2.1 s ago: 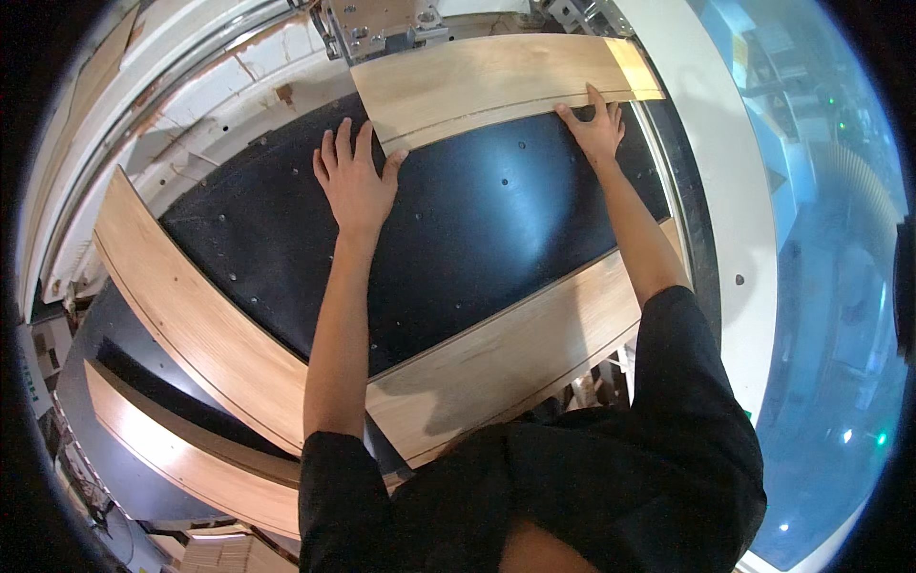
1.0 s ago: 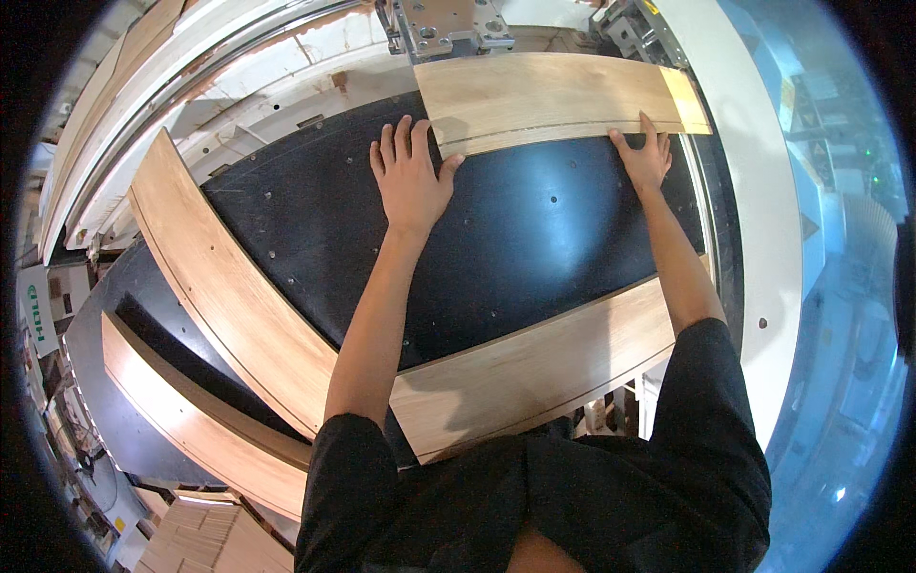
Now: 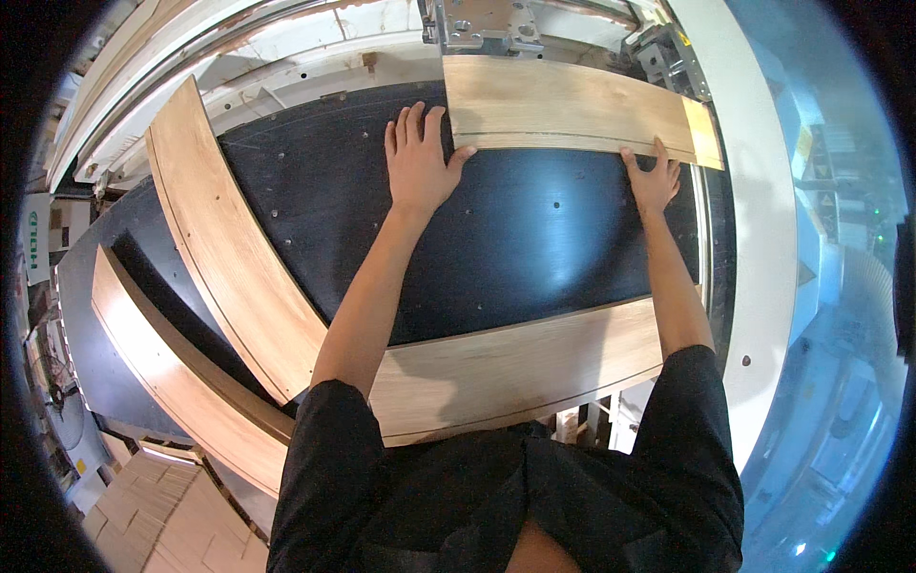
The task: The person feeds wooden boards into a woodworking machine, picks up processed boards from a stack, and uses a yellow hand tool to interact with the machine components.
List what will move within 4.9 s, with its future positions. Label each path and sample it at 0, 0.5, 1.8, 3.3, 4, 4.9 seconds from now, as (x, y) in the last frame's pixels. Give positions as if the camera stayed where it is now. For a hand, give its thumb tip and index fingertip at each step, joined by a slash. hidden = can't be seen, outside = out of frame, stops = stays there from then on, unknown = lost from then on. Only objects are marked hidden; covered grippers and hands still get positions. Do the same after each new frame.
light wooden board with groove: (584, 106) (580, 104) (697, 162) stops
light wooden board with groove: (222, 246) (222, 246) (222, 246) (225, 363) (195, 427) (181, 428)
right hand: (618, 150)/(659, 138) (618, 152)/(658, 136) (605, 167)/(644, 152) (357, 393)/(349, 361) (290, 421)/(288, 379) (284, 421)/(268, 371)

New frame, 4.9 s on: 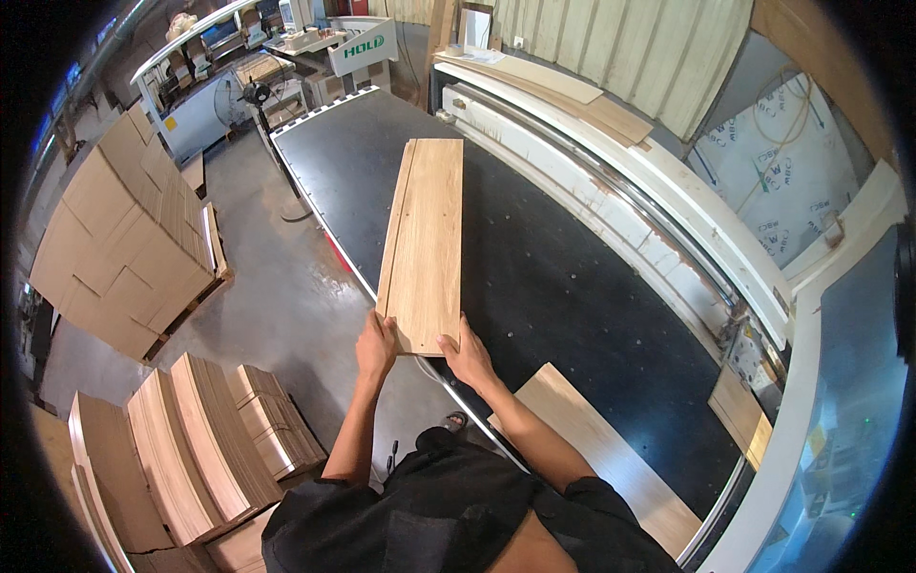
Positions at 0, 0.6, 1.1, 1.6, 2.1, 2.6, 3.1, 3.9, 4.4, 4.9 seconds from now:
yellow-handled screwdriver: hidden hidden hidden hidden outside outside outside outside outside (523, 567)
left hand: (390, 317)/(379, 315) (386, 316)/(375, 318) (382, 313)/(369, 309) (453, 321)/(442, 289) (597, 439)/(622, 422) (619, 466)/(638, 455) (620, 469)/(639, 458) (621, 458)/(635, 449) (619, 449)/(630, 441) (618, 451)/(627, 443)
right hand: (438, 337)/(465, 314) (436, 333)/(459, 312) (433, 337)/(453, 316) (562, 395)/(557, 385) (652, 543)/(656, 540) outside outside outside (508, 572)/outside (510, 524)/(511, 532)

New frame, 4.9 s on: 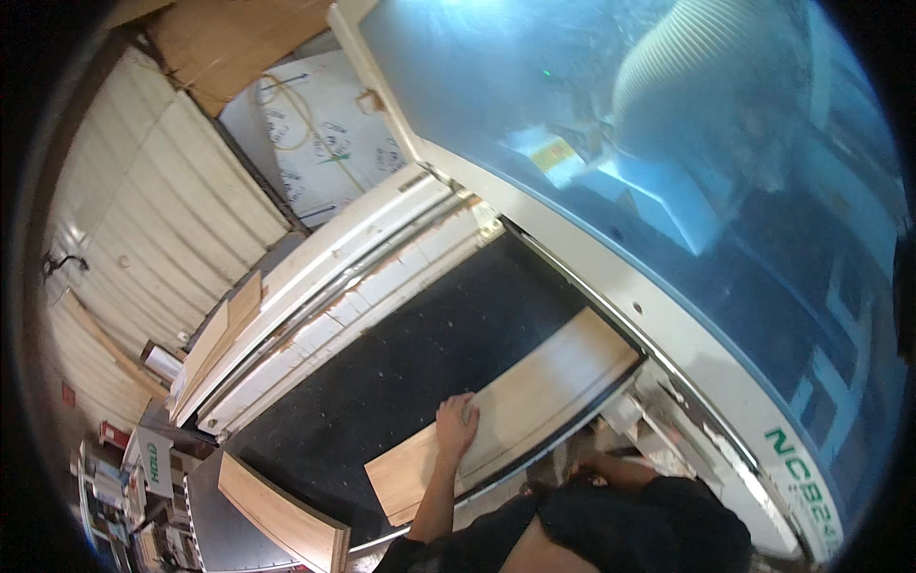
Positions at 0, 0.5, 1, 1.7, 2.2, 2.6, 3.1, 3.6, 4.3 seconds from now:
yellow-handled screwdriver: (620, 483) (598, 469) (578, 471) (547, 474) (545, 473) (541, 473) (562, 466) (563, 473) (545, 476)
right hand: (570, 491)/(581, 489) (576, 471)/(590, 469) (583, 474)/(598, 470) (565, 486)/(581, 480) (561, 485)/(577, 478) (563, 481)/(579, 472) (576, 475)/(594, 466) (572, 480)/(596, 471) (565, 485)/(583, 477)

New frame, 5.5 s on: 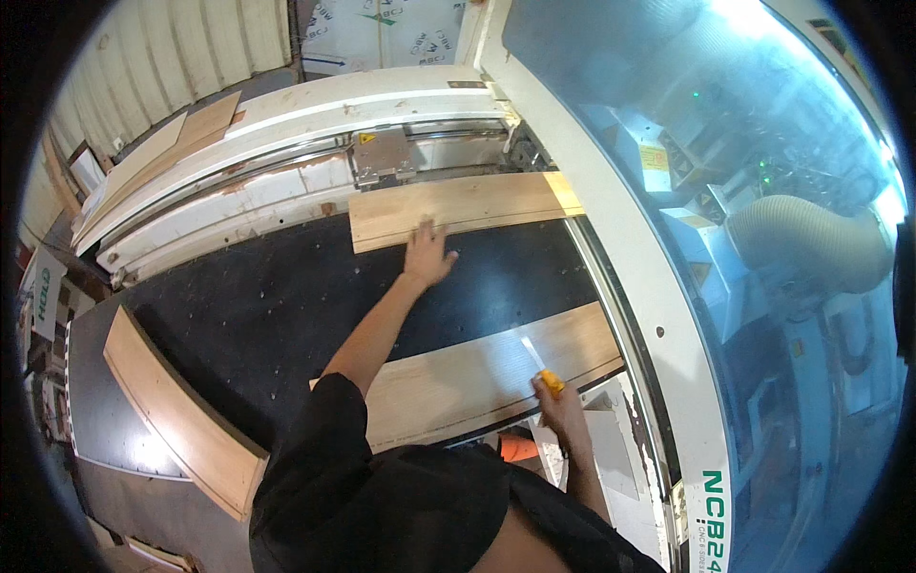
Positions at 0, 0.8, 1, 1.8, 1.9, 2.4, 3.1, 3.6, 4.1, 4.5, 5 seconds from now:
light wooden board with groove: (469, 205) (385, 247) (321, 265) (251, 289) (228, 299) (203, 323) (211, 325) stops
light wooden board with groove: (472, 380) (472, 380) (472, 380) (474, 371) (468, 358) (462, 240) (457, 212) (456, 206) (448, 206) (430, 202) (449, 205)
yellow-handled screwdriver: (547, 375) (646, 440) (632, 452) (626, 469) stops
left hand: (449, 256)/(439, 227) (293, 295)/(280, 271) (251, 293)/(236, 272) (336, 297)/(321, 264) (302, 306)/(287, 277) (288, 354)/(264, 322) (363, 271)/(349, 251) (376, 252)/(364, 239) stops
right hand: (531, 381)/(537, 390) (637, 434)/(644, 438) (625, 447)/(635, 449) (496, 402)/(503, 368) (495, 381)/(503, 348) (487, 270)/(496, 244) (498, 235)/(502, 210) (509, 229)/(533, 210) (504, 230)/(540, 212) unknown

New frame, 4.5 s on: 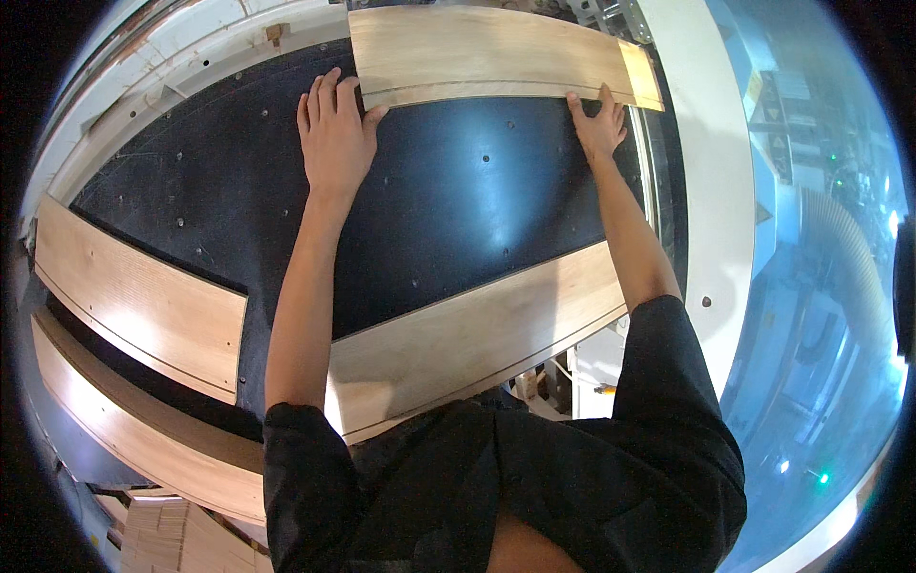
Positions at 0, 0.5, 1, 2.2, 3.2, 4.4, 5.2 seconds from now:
light wooden board with groove: (132, 301) (132, 301) (132, 301) (122, 309) (192, 482) (134, 429) (134, 429)
light wooden board with groove: (508, 53) (511, 50) (545, 54) (775, 458) stops
left hand: (378, 106)/(354, 78) (378, 109)/(351, 78) (376, 115)/(356, 80) (235, 354)/(213, 346) (301, 502)/(290, 477) (196, 458)/(180, 472) (196, 472)/(180, 476)

